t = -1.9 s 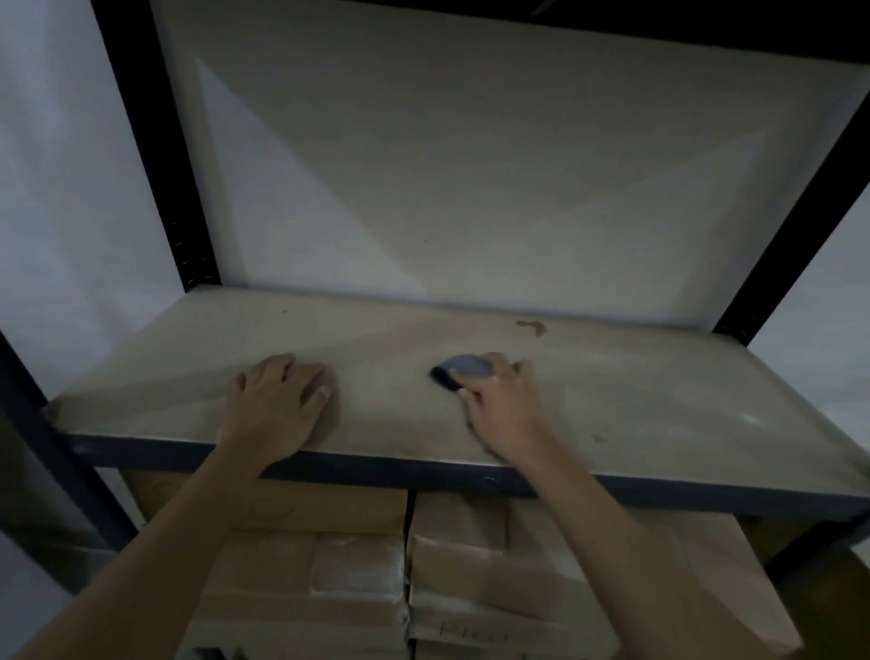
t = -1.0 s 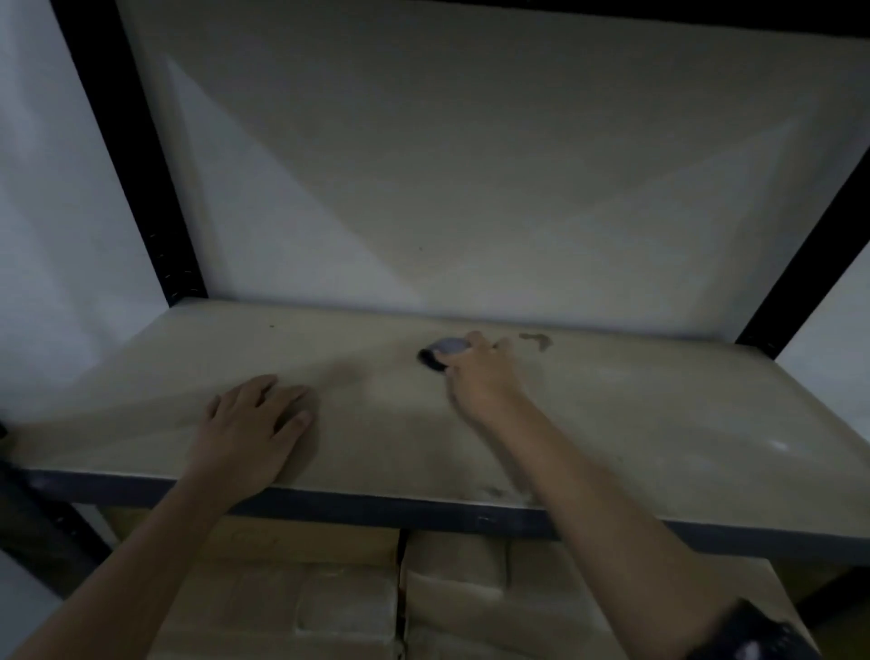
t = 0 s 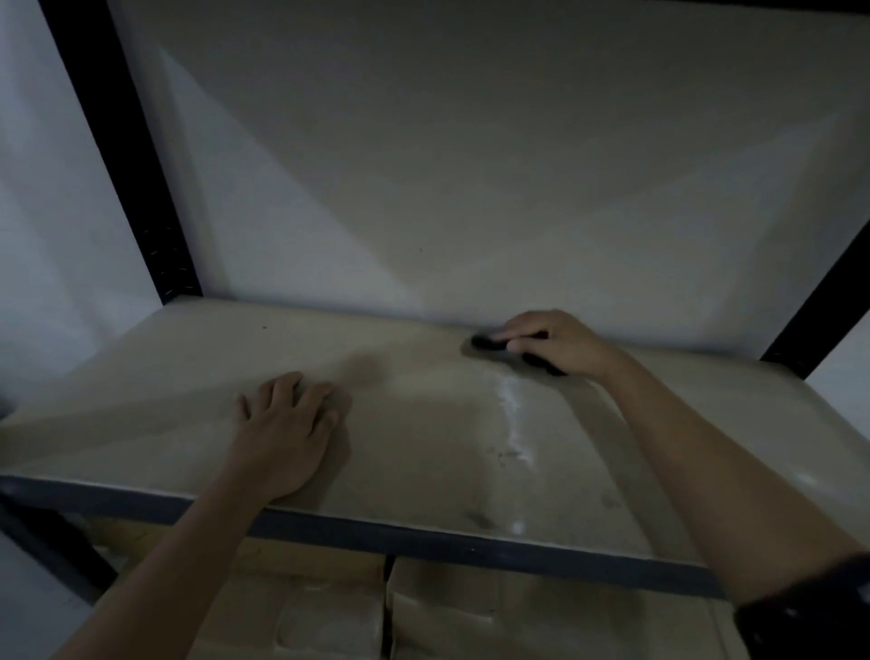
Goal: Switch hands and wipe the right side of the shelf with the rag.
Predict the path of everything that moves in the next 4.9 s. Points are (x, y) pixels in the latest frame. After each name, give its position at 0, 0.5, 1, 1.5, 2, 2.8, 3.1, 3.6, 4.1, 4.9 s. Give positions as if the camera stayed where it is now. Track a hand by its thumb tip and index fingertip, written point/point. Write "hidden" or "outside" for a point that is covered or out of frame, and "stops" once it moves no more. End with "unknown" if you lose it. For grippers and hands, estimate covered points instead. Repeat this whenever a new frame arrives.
gray rag with black trim: (514, 346) (576, 333) (588, 344) (613, 354) (626, 380) (696, 378) (761, 373) (769, 380) (756, 409) (846, 458)
left hand: (332, 412)/(327, 387) (349, 402)/(341, 381) (442, 421)/(433, 390) (439, 422)/(428, 386) (441, 424)/(428, 387) (439, 422)/(426, 387) (441, 424)/(428, 388) (440, 421)/(428, 389) (432, 417)/(428, 389) (421, 432)/(421, 407)
right hand: (509, 350)/(496, 339) (578, 332)/(566, 320) (595, 349)/(583, 339) (610, 361)/(590, 352) (633, 378)/(606, 370) (698, 379)/(672, 368) (768, 371)/(747, 362) (770, 387)/(747, 370) (758, 424)/(732, 406) (852, 476)/(822, 447)

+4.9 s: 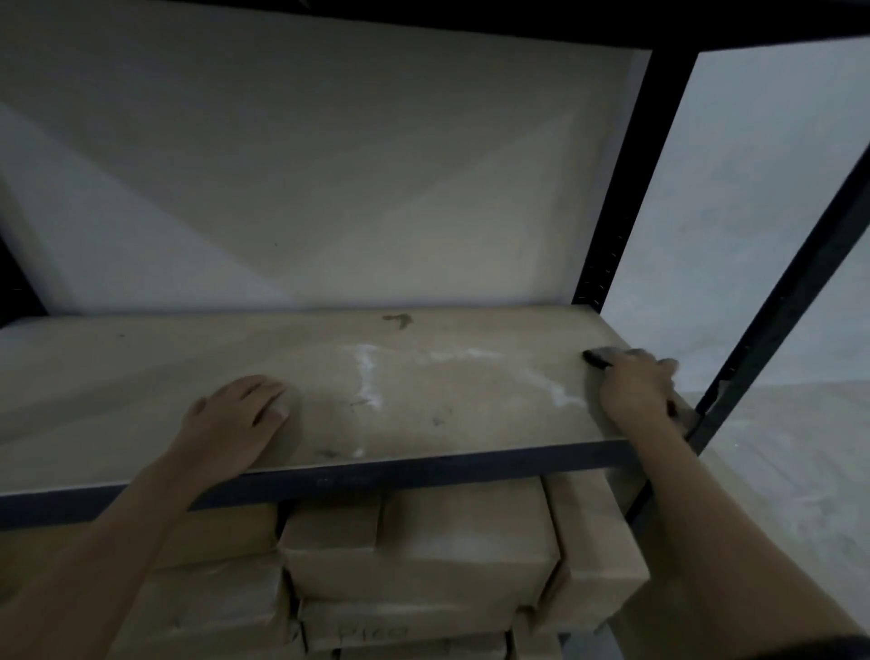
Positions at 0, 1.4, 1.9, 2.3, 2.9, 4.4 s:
gray rag with black trim: (612, 361) (564, 397) (512, 410) (538, 393) (500, 393) (440, 373)
left hand: (282, 399)/(286, 381) (265, 411)/(273, 384) stops
right hand: (614, 372)/(600, 357) (571, 419)/(559, 388) (527, 435)/(504, 406) (549, 420)/(524, 385) (514, 401)/(489, 386) (445, 367)/(422, 361)

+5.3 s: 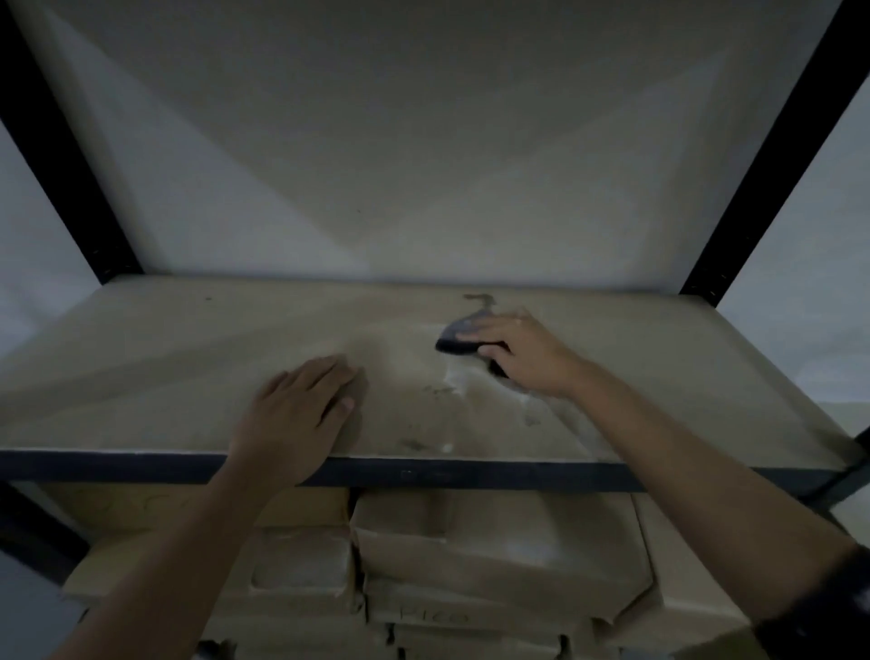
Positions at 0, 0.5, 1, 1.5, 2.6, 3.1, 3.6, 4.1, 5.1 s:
gray rag with black trim: (470, 337) (432, 332) (440, 346) (517, 359) (626, 392) (621, 394) (609, 362) (537, 418) (444, 378)
right hand: (486, 343)/(462, 335) (444, 337)/(423, 330) (452, 353)/(431, 343) (527, 361)/(511, 348) (630, 399)/(603, 378) (627, 404)/(598, 385) (616, 369)/(594, 349) (550, 411)/(519, 400) (448, 387)/(427, 377)

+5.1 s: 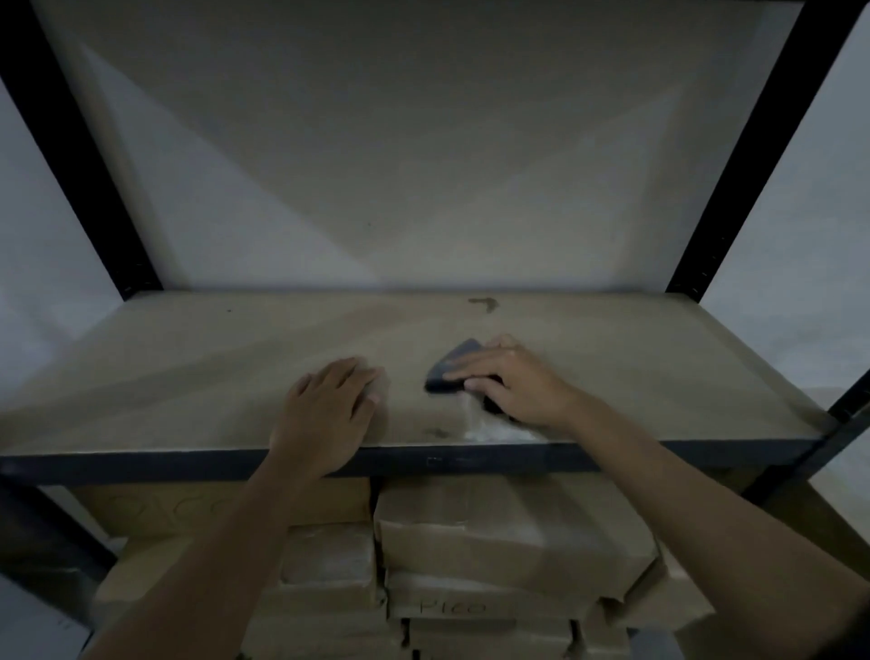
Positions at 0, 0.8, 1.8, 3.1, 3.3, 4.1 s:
gray rag with black trim: (461, 372) (538, 337) (529, 421) (467, 370) (430, 432) (586, 383)
left hand: (374, 391)/(375, 363) (374, 387)/(379, 363) (330, 405)/(338, 380) (303, 412)/(309, 385) stops
right hand: (466, 380)/(445, 372) (545, 335)/(524, 324) (536, 418)/(510, 405) (472, 377)/(453, 364) (437, 440)/(412, 438) (591, 386)/(577, 372)

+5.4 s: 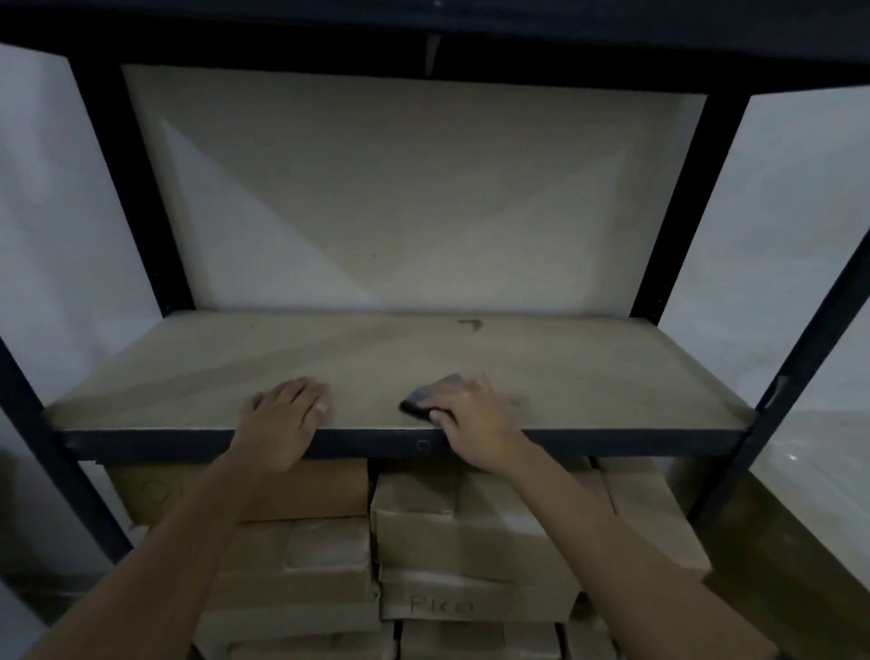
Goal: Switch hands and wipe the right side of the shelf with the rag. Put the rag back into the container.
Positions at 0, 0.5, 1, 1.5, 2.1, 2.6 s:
gray rag with black trim: (436, 400) (621, 460) (776, 539) outside (864, 461) (827, 485)
left hand: (319, 401)/(324, 381) (531, 432)/(529, 439) (730, 488)/(726, 490) (843, 475)/(827, 468) (841, 482)/(820, 463) (833, 490)/(815, 471)
right hand: (434, 405)/(416, 395) (622, 479)/(633, 457) (794, 523)/(799, 495) outside outside (836, 466)/(834, 461)

